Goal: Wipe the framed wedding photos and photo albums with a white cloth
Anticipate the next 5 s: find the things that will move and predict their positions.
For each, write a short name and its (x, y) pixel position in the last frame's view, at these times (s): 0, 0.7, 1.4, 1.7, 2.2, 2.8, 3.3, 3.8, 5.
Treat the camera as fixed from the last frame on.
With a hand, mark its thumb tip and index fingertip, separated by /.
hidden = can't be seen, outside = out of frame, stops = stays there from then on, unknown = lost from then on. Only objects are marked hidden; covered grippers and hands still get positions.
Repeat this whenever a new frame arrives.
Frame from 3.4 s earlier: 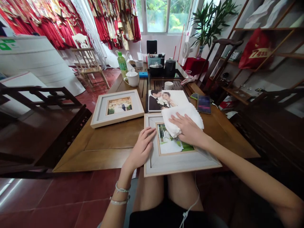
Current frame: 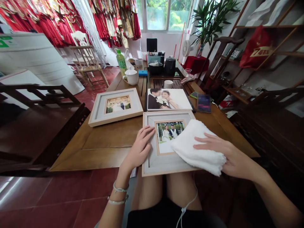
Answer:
white cloth: (199, 146) (186, 119) (187, 114) (187, 124) (193, 135) (187, 146) (179, 123) (187, 154) (190, 121)
right hand: (210, 157)/(194, 148) (193, 131)/(182, 120) (190, 126)/(181, 114) (193, 137)/(179, 125) (203, 150)/(187, 136) (198, 162)/(178, 146) (184, 136)/(171, 124) (204, 170)/(177, 155) (200, 133)/(186, 123)

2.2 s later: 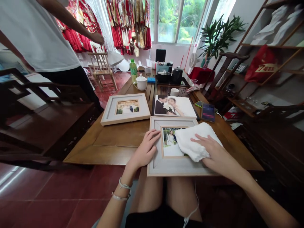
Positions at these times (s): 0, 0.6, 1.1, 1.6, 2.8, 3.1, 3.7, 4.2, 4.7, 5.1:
white cloth: (198, 141) (191, 150) (184, 129) (191, 158) (195, 127) (188, 146) (181, 156) (177, 166) (166, 122) (187, 125)
right hand: (206, 157)/(191, 141) (201, 167)/(183, 150) (189, 141)/(176, 129) (207, 175)/(181, 158) (204, 140)/(191, 129) (201, 160)/(182, 147) (195, 171)/(169, 159) (198, 179)/(167, 170) (172, 130)/(160, 119) (191, 132)/(177, 124)

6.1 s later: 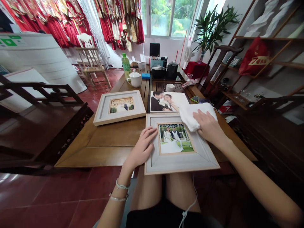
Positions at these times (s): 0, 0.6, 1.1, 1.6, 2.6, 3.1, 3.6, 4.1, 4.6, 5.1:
white cloth: (198, 116) (197, 153) (186, 115) (200, 159) (189, 115) (200, 160) (192, 120) (195, 165) (188, 115) (183, 155)
right hand: (200, 127)/(191, 117) (213, 166)/(192, 155) (191, 124)/(182, 117) (219, 174)/(193, 157) (189, 124)/(181, 114) (221, 177)/(191, 162) (191, 130)/(182, 121) (218, 179)/(191, 164) (193, 123)/(185, 112) (204, 170)/(172, 157)

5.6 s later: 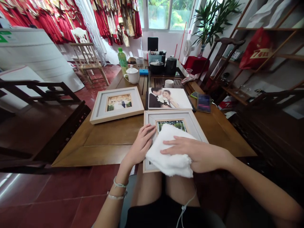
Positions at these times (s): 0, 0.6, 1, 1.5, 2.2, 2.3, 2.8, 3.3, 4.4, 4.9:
white cloth: (172, 149) (162, 118) (175, 116) (189, 160) (199, 120) (200, 122) (196, 146) (193, 129) (196, 138) (193, 124)
right hand: (189, 163)/(162, 155) (167, 129)/(154, 119) (184, 126)/(169, 118) (208, 173)/(182, 158) (201, 131)/(192, 117) (201, 132)/(191, 119) (208, 158)/(187, 146) (198, 143)/(182, 132) (213, 145)/(193, 138) (195, 138)/(181, 127)

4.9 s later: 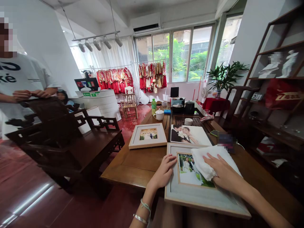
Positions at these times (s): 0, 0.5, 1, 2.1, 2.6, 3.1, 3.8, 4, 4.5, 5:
white cloth: (214, 161) (208, 142) (213, 177) (206, 163) (211, 160) (215, 204) (207, 198) (217, 168) (202, 163) (180, 147)
right hand: (219, 178)/(202, 163) (214, 154)/(204, 144) (223, 185)/(204, 172) (219, 180)/(203, 168) (219, 174)/(205, 158) outside/(209, 196) (218, 218)/(198, 193) (217, 183)/(204, 169) (210, 177)/(193, 165) (186, 158)/(173, 150)

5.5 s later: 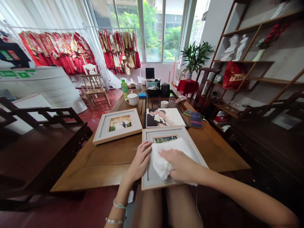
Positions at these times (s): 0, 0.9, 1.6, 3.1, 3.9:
white cloth: (171, 156) (174, 159) (172, 154) (195, 144) (195, 156)
right hand: (172, 168)/(160, 162) (181, 175)/(166, 164) (172, 170)/(163, 162) (199, 155)/(189, 147) (201, 170)/(187, 156)

